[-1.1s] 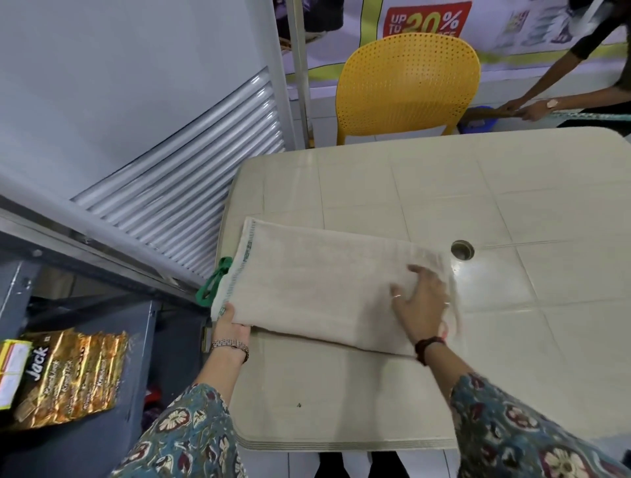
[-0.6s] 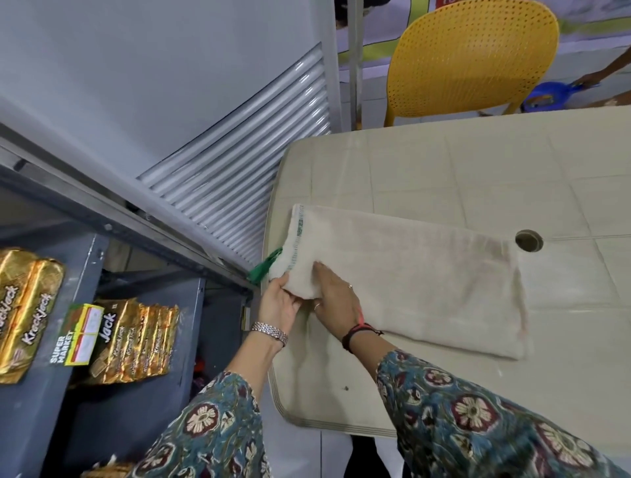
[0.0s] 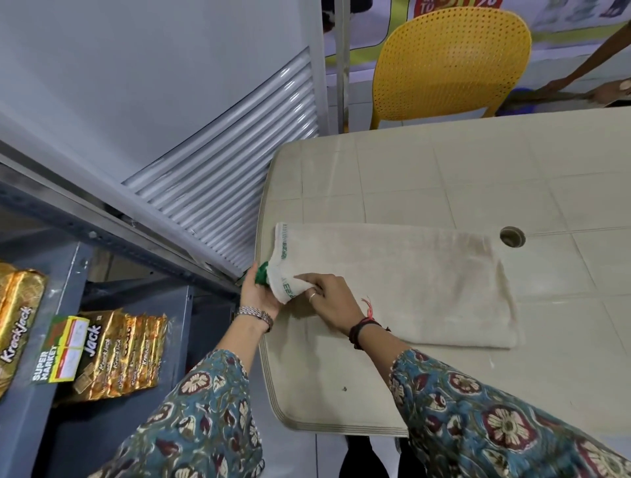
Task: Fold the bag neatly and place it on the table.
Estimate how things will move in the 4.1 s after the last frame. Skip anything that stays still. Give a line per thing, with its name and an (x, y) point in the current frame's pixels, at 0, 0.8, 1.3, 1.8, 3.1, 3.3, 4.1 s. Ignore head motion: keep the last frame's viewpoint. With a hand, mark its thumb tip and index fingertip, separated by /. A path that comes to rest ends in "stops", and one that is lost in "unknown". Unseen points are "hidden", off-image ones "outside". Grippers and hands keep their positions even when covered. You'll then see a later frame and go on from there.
cream cloth bag with green handles: (389, 283) (430, 289) (458, 305) (460, 299) (490, 262) (497, 255) (500, 255)
left hand: (261, 257)/(284, 259) (395, 211)/(387, 208) (491, 232)/(484, 228) (481, 236)/(481, 232) (453, 256)/(432, 245) (458, 241)/(434, 229) (482, 243)/(457, 208)
right hand: (310, 290)/(295, 283) (429, 326)/(429, 311) (509, 341)/(502, 333) (529, 329)/(534, 336) (544, 244)/(551, 254) (554, 230)/(570, 223) (519, 238)/(541, 205)

